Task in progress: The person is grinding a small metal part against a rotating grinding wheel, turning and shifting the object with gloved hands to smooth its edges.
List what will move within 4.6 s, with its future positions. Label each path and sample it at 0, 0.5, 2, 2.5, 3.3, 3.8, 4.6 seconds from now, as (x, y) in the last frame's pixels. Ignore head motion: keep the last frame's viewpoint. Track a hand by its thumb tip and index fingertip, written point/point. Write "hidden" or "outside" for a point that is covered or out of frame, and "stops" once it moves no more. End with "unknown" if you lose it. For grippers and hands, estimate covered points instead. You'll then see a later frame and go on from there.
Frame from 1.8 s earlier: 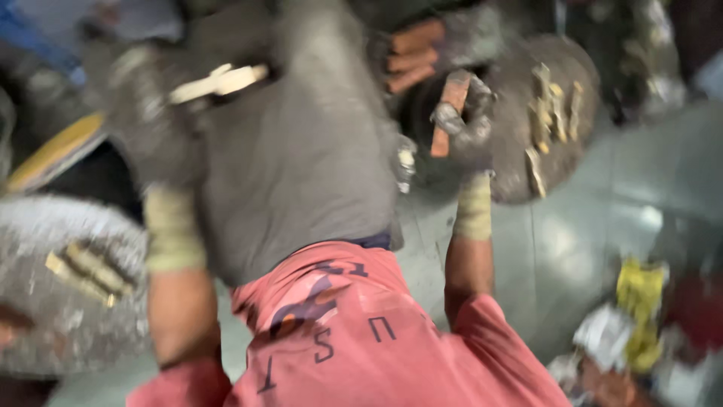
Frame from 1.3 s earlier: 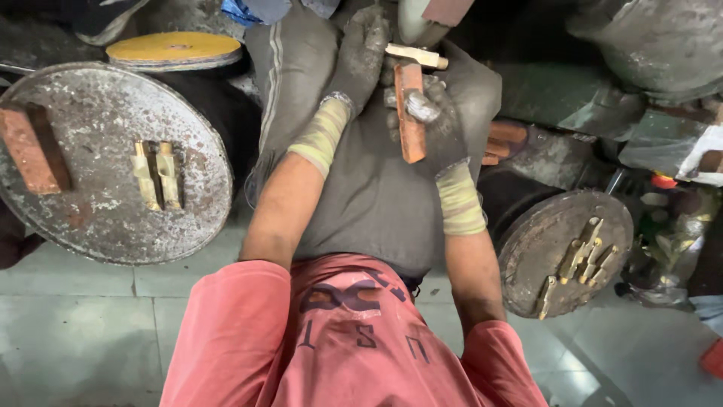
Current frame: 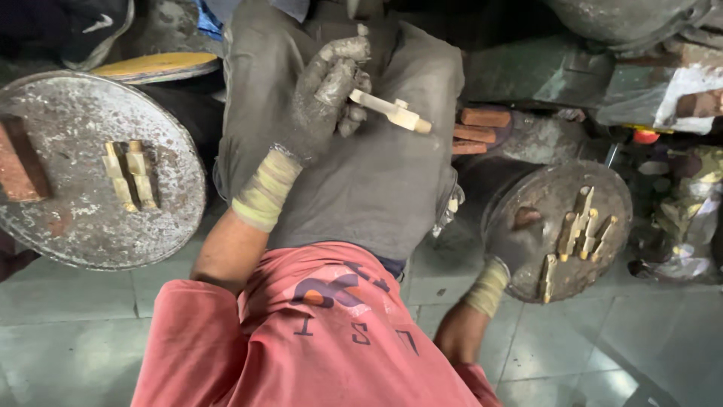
brass metal handle part: (391, 111) (403, 107) (385, 58) (356, 63) (346, 49) (348, 49) (359, 112)
left hand: (347, 61)/(362, 48) (352, 92)/(373, 74) (358, 51)/(359, 48) (319, 77)/(324, 59) (316, 46)/(321, 42) (321, 39)/(323, 39) (292, 88)/(276, 53)
right hand: (505, 204)/(539, 201) (417, 128)/(433, 93) (411, 49)/(403, 48) (387, 65)/(379, 44) (351, 55)/(371, 41) (353, 51)/(361, 50) (358, 102)/(354, 77)

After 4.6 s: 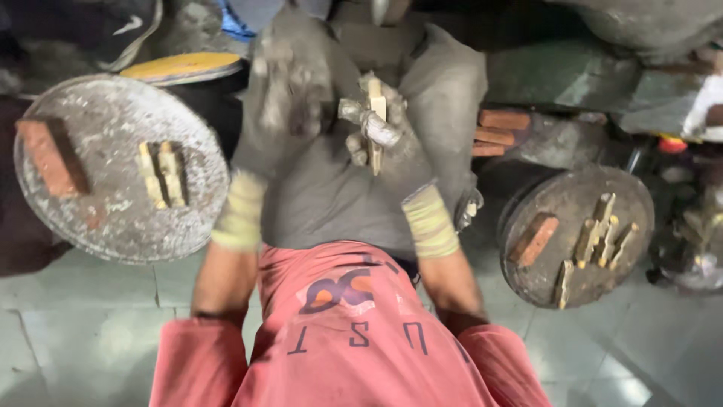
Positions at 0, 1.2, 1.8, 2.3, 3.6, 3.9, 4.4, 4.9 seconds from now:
brass metal handle part: (376, 122) (404, 53) (398, 47) (397, 47) (369, 40) (371, 38) (378, 37) (390, 121)
left hand: (312, 94)/(298, 58) (363, 21)/outside (360, 24)/(368, 20) (353, 15)/outside (336, 12)/outside (334, 15)/outside (340, 12)/outside (331, 140)/(314, 85)
right hand: (377, 113)/(374, 85) (453, 39)/(410, 50) (425, 24)/(408, 25) (448, 44)/(412, 52) (372, 43)/(368, 39) (371, 45)/(368, 37) (407, 36)/(378, 44) (395, 122)/(411, 82)

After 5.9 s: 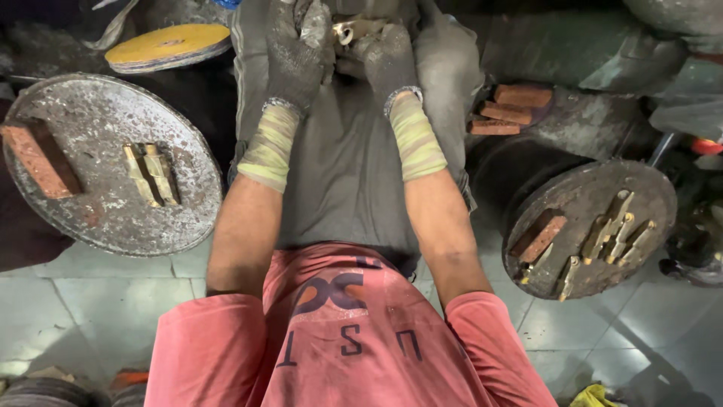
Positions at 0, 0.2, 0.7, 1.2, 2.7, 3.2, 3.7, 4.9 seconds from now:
brass metal handle part: (361, 29) (364, 33) (370, 34) (374, 39) (412, 153) (414, 35) (417, 43) (430, 167)
left hand: (321, 10)/(321, 13) (325, 8)/(330, 13) (331, 13)/outside (336, 21)/outside (346, 118)/(352, 59) outside (366, 2)/outside (347, 143)/(345, 89)
right hand: (360, 36)/(359, 27) (362, 44)/(354, 30) (368, 40)/(369, 27) (395, 31)/(373, 37) (424, 177)/(445, 133) (458, 27)/(419, 34) (454, 35)/(429, 39) (432, 177)/(451, 139)

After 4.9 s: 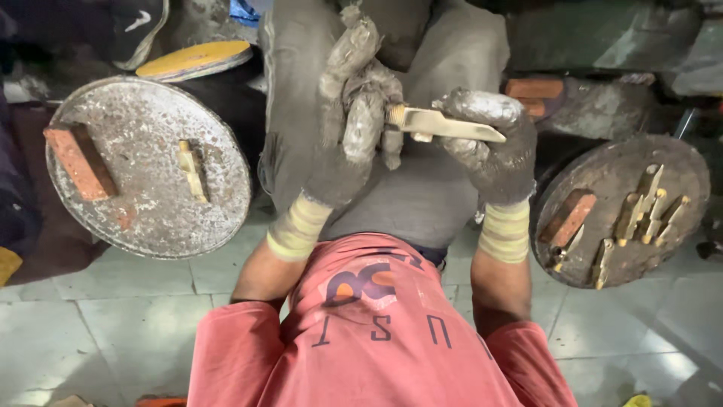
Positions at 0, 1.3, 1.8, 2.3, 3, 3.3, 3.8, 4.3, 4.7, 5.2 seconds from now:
brass metal handle part: (445, 124) (425, 23) (421, 27) (418, 30) (452, 126) (457, 126) (433, 121) (428, 135) (470, 147) (356, 85)
reddish-brown polishing compound bar: (571, 218) (571, 218) (571, 218) (571, 218) (571, 218) (571, 218) (571, 218) (571, 218) (571, 218) (566, 201)
left hand: (366, 99)/(362, 50) (376, 8)/outside outside outside/(398, 10) (372, 107)/(376, 60) (383, 114)/(389, 64) (362, 62)/(366, 25) (364, 67)/(366, 34) (429, 99)/(448, 94) (310, 71)/(317, 54)
right hand: (447, 141)/(463, 103) (441, 4)/(431, 15) (447, 3)/(422, 23) (454, 2)/(429, 25) (459, 147)/(471, 105) (465, 144)/(478, 105) (446, 147)/(472, 111) (444, 156)/(451, 118) (457, 167)/(473, 132) (552, 200)/(580, 202)

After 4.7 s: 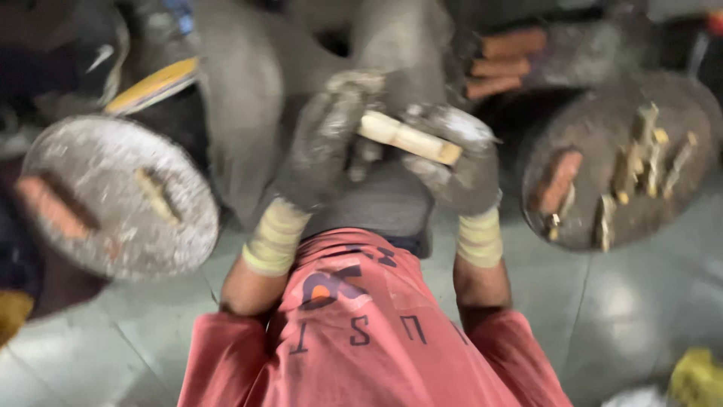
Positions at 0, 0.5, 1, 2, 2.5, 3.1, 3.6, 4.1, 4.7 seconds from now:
brass metal handle part: (410, 138) (291, 98) (283, 92) (351, 8) (323, 22) (331, 118) (336, 55) (333, 28) (339, 27)
reddish-brown polishing compound bar: (559, 181) (566, 155) (577, 112) (326, 63) (436, 73) (568, 156) stops
left hand: (349, 101)/(373, 89) (234, 99)/(242, 79) (217, 84)/(246, 76) (298, 2)/outside (280, 36)/(285, 18) (266, 103)/(293, 98) (283, 29)/(292, 9) (290, 4)/(302, 2) (295, 6)/outside
right hand: (402, 161)/(414, 120) (551, 158)/(582, 153) (547, 112)/(578, 87) (326, 40)/(319, 33) (471, 44)/(449, 26) (470, 106)/(496, 70) (410, 31)/(369, 44) outside/(345, 10) (370, 2)/(376, 3)

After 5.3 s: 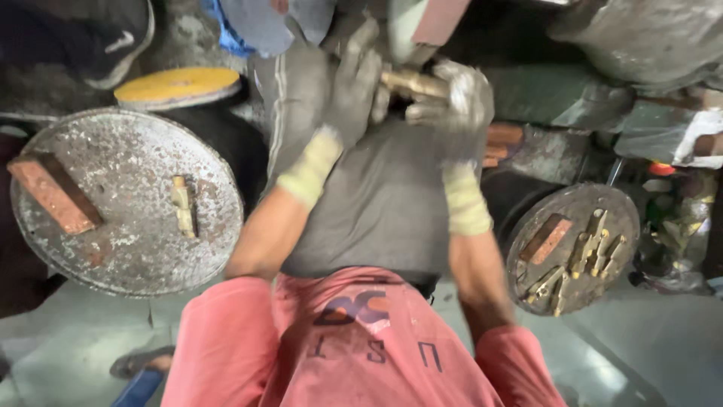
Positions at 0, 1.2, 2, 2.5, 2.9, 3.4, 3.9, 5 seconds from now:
brass metal handle part: (413, 84) (379, 65) (372, 68) (388, 76) (409, 72) (406, 76) (400, 65) (210, 175)
left hand: (371, 59)/(370, 26) (351, 48)/(357, 55) (345, 45)/(350, 48) (349, 55)/(358, 59) (374, 34)/(383, 36) (371, 45)/(380, 46) (366, 38)/(377, 40) (191, 204)/(185, 196)
right hand: (469, 77)/(448, 65) (386, 76)/(396, 58) (386, 75)/(390, 62) (410, 88)/(409, 72) (442, 91)/(441, 73) (444, 81)/(435, 73) (459, 53)/(428, 63) (546, 168)/(531, 140)

